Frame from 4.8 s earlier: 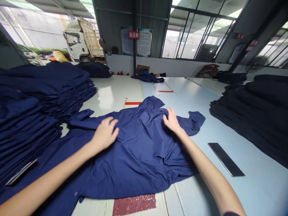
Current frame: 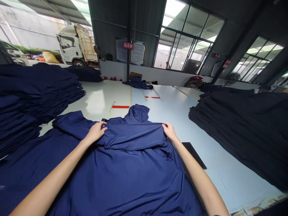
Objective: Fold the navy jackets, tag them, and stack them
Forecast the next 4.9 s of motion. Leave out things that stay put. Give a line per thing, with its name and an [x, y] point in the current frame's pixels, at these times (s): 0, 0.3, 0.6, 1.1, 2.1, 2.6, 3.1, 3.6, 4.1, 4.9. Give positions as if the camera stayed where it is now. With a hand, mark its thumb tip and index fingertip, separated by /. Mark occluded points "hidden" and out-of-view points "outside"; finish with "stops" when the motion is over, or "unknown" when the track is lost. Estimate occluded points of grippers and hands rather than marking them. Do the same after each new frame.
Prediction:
navy hooded jacket: [130, 165] [133, 162] [132, 158] [135, 158] [130, 156] [131, 159] [134, 162] [135, 161] [133, 161] [136, 171]
left hand: [106, 128]/[106, 125] [120, 131]/[121, 127] [132, 136]/[132, 130] [127, 133]/[127, 129] [66, 115]/[60, 116] [127, 125]/[133, 119] [125, 133]/[126, 128] [123, 131]/[124, 126] [124, 134]/[125, 128] [85, 199]/[92, 179]
right hand: [163, 125]/[160, 125] [161, 123]/[158, 122] [156, 124]/[156, 124] [158, 129]/[156, 127] [160, 131]/[157, 128] [164, 122]/[162, 119] unknown

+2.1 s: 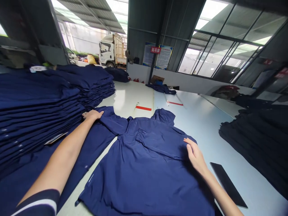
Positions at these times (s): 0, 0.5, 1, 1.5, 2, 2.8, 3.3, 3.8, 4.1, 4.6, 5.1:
navy hooded jacket: [148, 162] [155, 168] [154, 170] [155, 170] [151, 168] [157, 181] [158, 178] [155, 157] [157, 167] [157, 176] [156, 172]
left hand: [103, 110]/[99, 110] [154, 130]/[160, 126] [148, 138]/[149, 133] [146, 135]/[147, 129] [146, 138]/[147, 132] [110, 192]/[116, 174] [141, 131]/[141, 132] [161, 111]/[158, 112] [143, 130]/[148, 128] [158, 133]/[163, 132] [154, 130]/[152, 129]
right hand: [188, 145]/[183, 141] [196, 138]/[191, 133] unknown

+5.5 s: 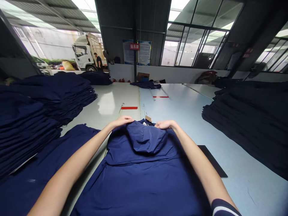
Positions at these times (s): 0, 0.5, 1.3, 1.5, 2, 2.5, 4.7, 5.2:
navy hooded jacket: [144, 168] [143, 169] [145, 179] [145, 179] [145, 179] [148, 190] [153, 152] [138, 108]
printed paper hang tag: [148, 119] [148, 119] [148, 119] [148, 119] [148, 119] [148, 119] hidden [95, 104]
left hand: [134, 121]/[132, 124] [142, 137]/[141, 128] [135, 149]/[136, 138] [111, 201]/[116, 179] outside outside [109, 140]/[119, 139] [97, 142]/[104, 142]
right hand: [150, 127]/[155, 128] [155, 124]/[156, 123] [160, 148]/[159, 138] [183, 188]/[178, 170] outside outside/[235, 207] [135, 138]/[134, 134] unknown

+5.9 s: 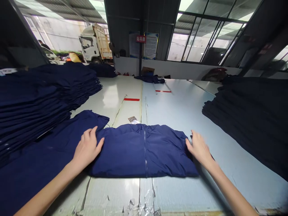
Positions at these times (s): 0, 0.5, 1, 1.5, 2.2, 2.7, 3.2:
printed paper hang tag: [133, 120] [133, 118] [136, 117] [137, 122] [139, 130] [137, 134] [135, 139]
left hand: [105, 136]/[99, 127] [140, 126]/[139, 129] [133, 120]/[134, 122] [138, 124]/[140, 124] [140, 125]/[141, 125] [140, 124]/[139, 122] [137, 129]/[140, 131]
right hand: [184, 137]/[187, 129] [139, 119]/[139, 119] [137, 122]/[140, 118] unknown

